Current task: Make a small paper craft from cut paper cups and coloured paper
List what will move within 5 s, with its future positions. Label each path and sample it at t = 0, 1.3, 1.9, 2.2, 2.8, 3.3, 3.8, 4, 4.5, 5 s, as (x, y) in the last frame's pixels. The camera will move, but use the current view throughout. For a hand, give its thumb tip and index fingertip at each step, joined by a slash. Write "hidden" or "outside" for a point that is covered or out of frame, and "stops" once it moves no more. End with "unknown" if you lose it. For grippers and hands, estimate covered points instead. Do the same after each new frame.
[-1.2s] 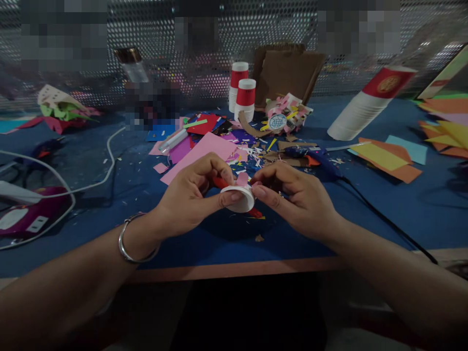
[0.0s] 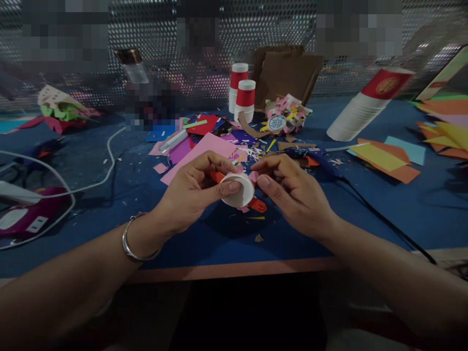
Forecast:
white cup base with orange strip: (237, 190) (233, 188) (232, 191) (233, 192) (224, 178) (226, 185) (226, 180) stops
left hand: (245, 189)/(232, 173) (243, 188)/(224, 165) (243, 193)/(229, 168) (241, 189)/(232, 171) (228, 169)/(212, 158) (232, 173)/(220, 162) (230, 170)/(223, 164) (233, 172)/(224, 165) (230, 173)/(222, 164) (229, 172)/(220, 165)
right hand: (255, 180)/(253, 173) (246, 200)/(236, 175) (243, 206)/(236, 180) (252, 194)/(243, 176) (247, 187)/(249, 194) (248, 181)/(258, 196) (235, 196)/(241, 200) (234, 196)/(242, 203) (235, 193)/(245, 205) (234, 191)/(246, 203)

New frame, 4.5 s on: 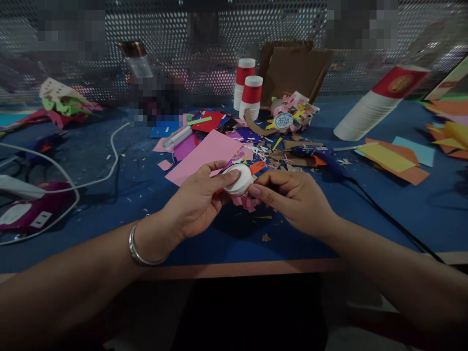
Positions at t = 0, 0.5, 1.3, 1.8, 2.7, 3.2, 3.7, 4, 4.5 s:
white cup base with orange strip: (238, 179) (238, 178) (238, 180) (242, 185) (300, 86) (295, 88) stops
left hand: (238, 171)/(229, 162) (237, 170)/(227, 162) (243, 172)/(224, 151) (245, 175)/(228, 155) (234, 171)/(222, 152) (235, 170)/(224, 151) (200, 148)/(198, 143) (203, 166)/(195, 151) (205, 168)/(192, 153)
right hand: (246, 192)/(254, 203) (245, 189)/(255, 202) (266, 167)/(264, 183) (262, 175)/(264, 185) (321, 87)/(316, 92) (308, 64)/(302, 71) unknown

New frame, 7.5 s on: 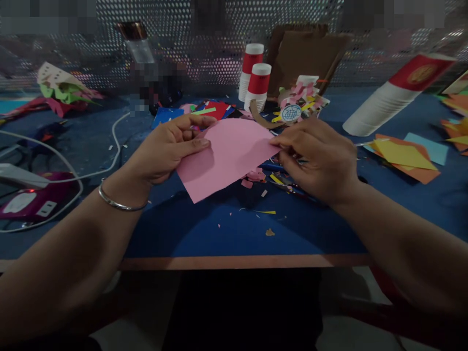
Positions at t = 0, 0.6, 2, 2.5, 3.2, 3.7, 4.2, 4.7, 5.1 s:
pink paper sheet: (224, 156) (196, 124) (193, 143) stops
short cut red and white cup: (260, 80) (260, 80) (258, 80) (263, 68) (225, 123) (223, 129) stops
red and white paper cup: hidden hidden hidden (256, 85) (256, 85) (253, 87) (260, 82) (266, 48) (255, 111)
left hand: (208, 147)/(215, 124) (188, 125)/(179, 106) (205, 149)/(207, 129) (210, 150)/(210, 132) (215, 150)/(205, 125) (216, 155)/(210, 129) (213, 152)/(207, 124) (210, 148)/(205, 122) (228, 151)/(217, 118)
right hand: (284, 149)/(267, 148) (283, 149)/(272, 148) (259, 81)/(270, 64) (260, 69)/(271, 52) (224, 128)/(225, 106) (257, 86)/(254, 74) (267, 73)/(266, 71) (278, 41)/(283, 41) (269, 101)/(285, 103)

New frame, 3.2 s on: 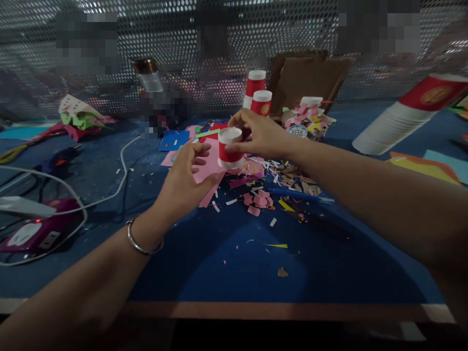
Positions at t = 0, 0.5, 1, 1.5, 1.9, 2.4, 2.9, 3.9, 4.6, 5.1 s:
short cut red and white cup: (230, 149) (228, 157) (228, 157) (228, 157) (228, 157) (228, 157) (228, 157) (237, 134) (262, 107) (262, 107)
red and white paper cup: (260, 107) (258, 110) (264, 105) (269, 77) (262, 150) (255, 199) (253, 191) (272, 244) (234, 179) (245, 168)
left hand: (220, 176)/(210, 150) (221, 180)/(215, 154) (218, 177)/(212, 150) (215, 174)/(210, 149) (234, 183)/(222, 150) (263, 212)/(247, 173) (263, 222)/(244, 170) (271, 306)/(282, 198) (256, 213)/(232, 158) (246, 195)/(228, 152)
right hand: (229, 152)/(229, 130) (261, 109)/(258, 98) (271, 96)/(269, 94) (281, 70)/(286, 69) (276, 136)/(293, 136) (264, 176)/(273, 179) (270, 172)/(280, 172) (251, 129)/(249, 128) (259, 85)/(270, 90) (258, 153)/(277, 158)

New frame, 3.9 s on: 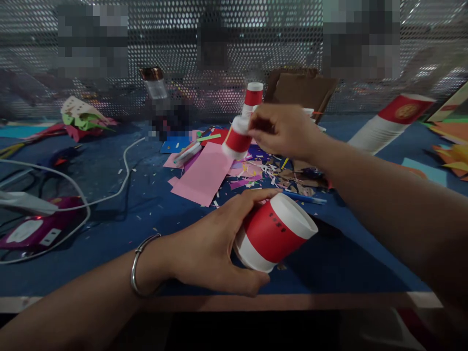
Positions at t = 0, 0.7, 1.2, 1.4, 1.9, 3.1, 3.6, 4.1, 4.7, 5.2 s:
short cut red and white cup: (238, 138) (261, 115) stops
red and white paper cup: (274, 232) (238, 177) (249, 167) (251, 167) (249, 166) (253, 168) stops
red and white paper cup: hidden hidden hidden hidden hidden (228, 178) (227, 197) (249, 201) (247, 188) (246, 201)
dark red-handled scissors: (316, 222) (316, 222) (316, 222) (316, 222) (316, 222) (316, 222) (316, 222) (316, 222) (312, 218) (318, 210)
left hand: (273, 290)/(281, 195) (258, 209)/(235, 159) (249, 192)/(232, 154) (245, 181)/(228, 157) (228, 172)/(214, 164) (213, 153)/(213, 163) (227, 175)/(235, 173) (250, 181)/(254, 180) (254, 204)/(227, 169) (259, 211)/(238, 184)
right hand: (252, 135)/(250, 133) (260, 96)/(269, 101) (261, 154)/(277, 159) (268, 150)/(282, 159) (268, 148)/(280, 156) (265, 163)/(261, 161) (251, 205)/(241, 174) (267, 196)/(262, 170) (307, 221)/(310, 223) (316, 215)/(318, 215)

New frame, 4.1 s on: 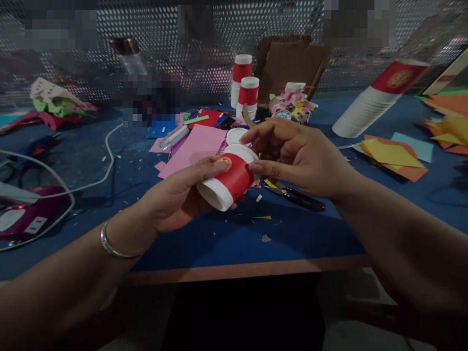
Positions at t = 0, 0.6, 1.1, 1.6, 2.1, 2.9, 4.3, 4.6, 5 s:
red and white paper cup: (230, 177) (224, 162) (226, 177) (235, 185) (221, 183) (217, 177) (245, 175) (237, 166) (239, 154)
dark red-handled scissors: (300, 198) (297, 194) (302, 186) (274, 165) (254, 175) (263, 180) (285, 160) (277, 175) (256, 198)
left hand: (229, 156)/(236, 157) (230, 177)/(205, 145) (238, 185)/(218, 160) (247, 182)/(235, 166) (239, 181)/(227, 162) (238, 178)/(221, 157) (256, 203)/(250, 172) (251, 197)/(236, 147) (248, 193)/(231, 135)
right hand: (245, 169)/(243, 145) (292, 198)/(296, 199) (301, 191)/(303, 191) (270, 172)/(277, 167) (248, 184)/(254, 181) (252, 185)/(254, 180) (267, 180)/(285, 151) (262, 194)/(269, 169) (243, 213)/(242, 191)

